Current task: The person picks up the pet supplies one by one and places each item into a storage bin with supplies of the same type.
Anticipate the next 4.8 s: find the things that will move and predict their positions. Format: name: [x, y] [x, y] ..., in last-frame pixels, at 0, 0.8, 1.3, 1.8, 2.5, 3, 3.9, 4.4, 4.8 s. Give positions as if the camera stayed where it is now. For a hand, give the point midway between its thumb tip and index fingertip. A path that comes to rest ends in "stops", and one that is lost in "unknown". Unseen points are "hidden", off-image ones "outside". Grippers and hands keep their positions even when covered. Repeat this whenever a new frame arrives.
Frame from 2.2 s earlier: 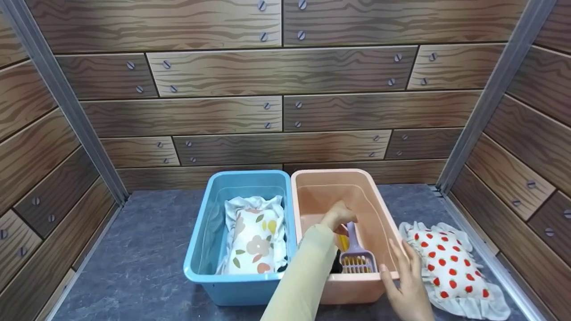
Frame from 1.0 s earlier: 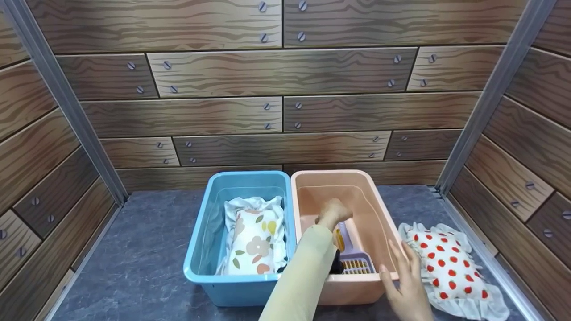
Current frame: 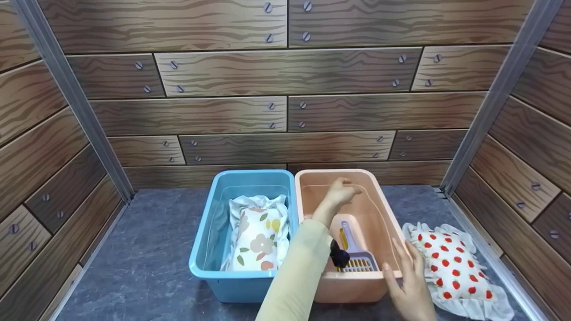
left hand: [363, 189] [340, 167] [325, 181] [294, 203] [205, 246] [210, 251] [217, 254] stops
right hand: [393, 253] [393, 253] [394, 253] [394, 253] [400, 253] [406, 253] [437, 259] [449, 265] [457, 269]

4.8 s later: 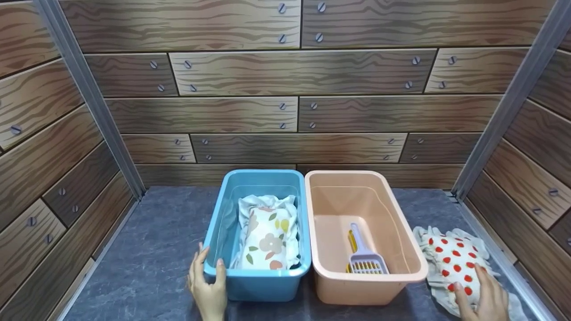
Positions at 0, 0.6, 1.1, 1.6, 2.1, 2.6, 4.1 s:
right hand: [470, 275] [481, 274] [483, 271] [482, 272] [475, 266] [470, 266] [471, 258]

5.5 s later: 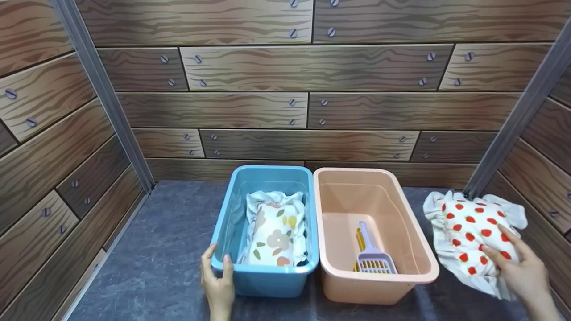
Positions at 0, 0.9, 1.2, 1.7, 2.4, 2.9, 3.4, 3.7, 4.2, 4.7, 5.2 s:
strawberry print ruffled pillow: [477, 238] [463, 226] [447, 225] [421, 225] [375, 223] [346, 219] [316, 216] [299, 214] [287, 216] [282, 220] [272, 225]
right hand: [495, 234] [483, 224] [467, 222] [441, 223] [396, 221] [368, 215] [337, 211] [323, 208] [307, 211] [298, 212] [286, 220]

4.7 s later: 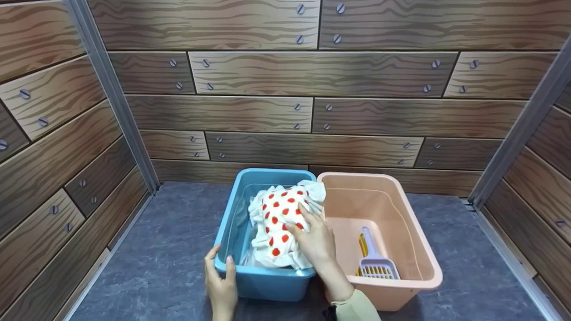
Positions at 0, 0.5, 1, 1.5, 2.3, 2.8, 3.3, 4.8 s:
strawberry print ruffled pillow: [285, 223] [275, 228] [269, 230] stops
right hand: [302, 216] [289, 223] [285, 230] [284, 233] [281, 235] stops

